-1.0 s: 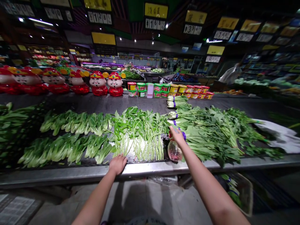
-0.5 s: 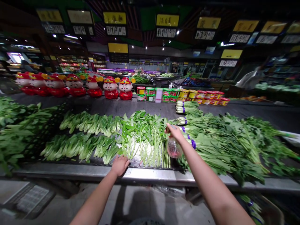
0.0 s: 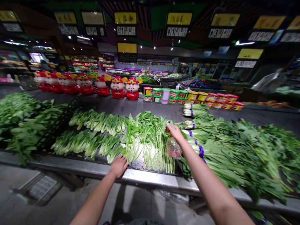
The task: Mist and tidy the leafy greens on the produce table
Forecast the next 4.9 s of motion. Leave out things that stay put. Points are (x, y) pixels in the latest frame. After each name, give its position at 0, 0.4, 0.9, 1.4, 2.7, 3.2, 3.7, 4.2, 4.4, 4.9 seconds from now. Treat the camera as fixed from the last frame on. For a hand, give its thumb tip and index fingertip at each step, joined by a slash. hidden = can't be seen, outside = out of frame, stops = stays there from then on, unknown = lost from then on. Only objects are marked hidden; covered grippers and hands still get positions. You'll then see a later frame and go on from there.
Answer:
clear spray bottle: (173, 144) (165, 141) (157, 140) (148, 150) (156, 163) (149, 156) (139, 157) (136, 158) (134, 156) (133, 156)
left hand: (128, 162)/(128, 160) (121, 162)/(122, 162) (111, 162)/(112, 159) stops
right hand: (166, 123)/(166, 130) (159, 120)/(160, 128) (152, 119)/(152, 125) (146, 129)/(145, 135) (142, 148)/(146, 155) (141, 137)/(141, 139) (134, 138)/(135, 142) (134, 137)/(134, 141) (132, 136)/(131, 139) (127, 137)/(127, 140)

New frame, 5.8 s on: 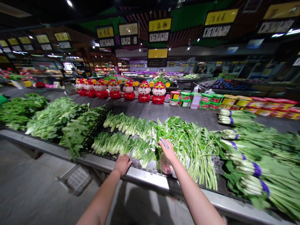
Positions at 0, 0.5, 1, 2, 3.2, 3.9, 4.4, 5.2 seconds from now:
clear spray bottle: (165, 161) (159, 159) (153, 159) (155, 157) (147, 158) (139, 157) (137, 154) (129, 148)
left hand: (132, 161)/(130, 158) (129, 160)/(129, 156) (129, 160)/(129, 155) (128, 161)/(129, 157) (119, 158)/(121, 153) (119, 158)/(121, 153) (112, 154)/(113, 152) (109, 157)/(108, 153)
right hand: (160, 141)/(159, 145) (155, 142)/(153, 143) (150, 142)/(150, 143) (149, 141)/(149, 141) (142, 139)/(143, 140) (134, 138)/(136, 142) (131, 135)/(132, 138) (123, 130)/(126, 135)

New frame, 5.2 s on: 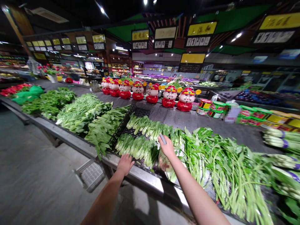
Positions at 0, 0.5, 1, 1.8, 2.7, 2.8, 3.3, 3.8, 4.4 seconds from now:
clear spray bottle: (165, 159) (161, 158) (155, 155) (153, 157) (149, 167) (148, 169) (147, 174) (152, 177) (171, 183)
left hand: (134, 161)/(131, 157) (134, 161)/(131, 157) (134, 161)/(131, 157) (134, 161)/(132, 156) (125, 167)/(124, 156) (125, 167)/(124, 156) (126, 168)/(124, 156) (126, 167)/(125, 156) (137, 165)/(135, 156)
right hand: (159, 136)/(159, 142) (155, 136)/(155, 140) (150, 133)/(151, 138) (147, 134)/(147, 139) (142, 142)/(142, 147) (142, 143)/(142, 150) (138, 149)/(136, 154) (141, 151)/(141, 157) (156, 162)/(154, 160)

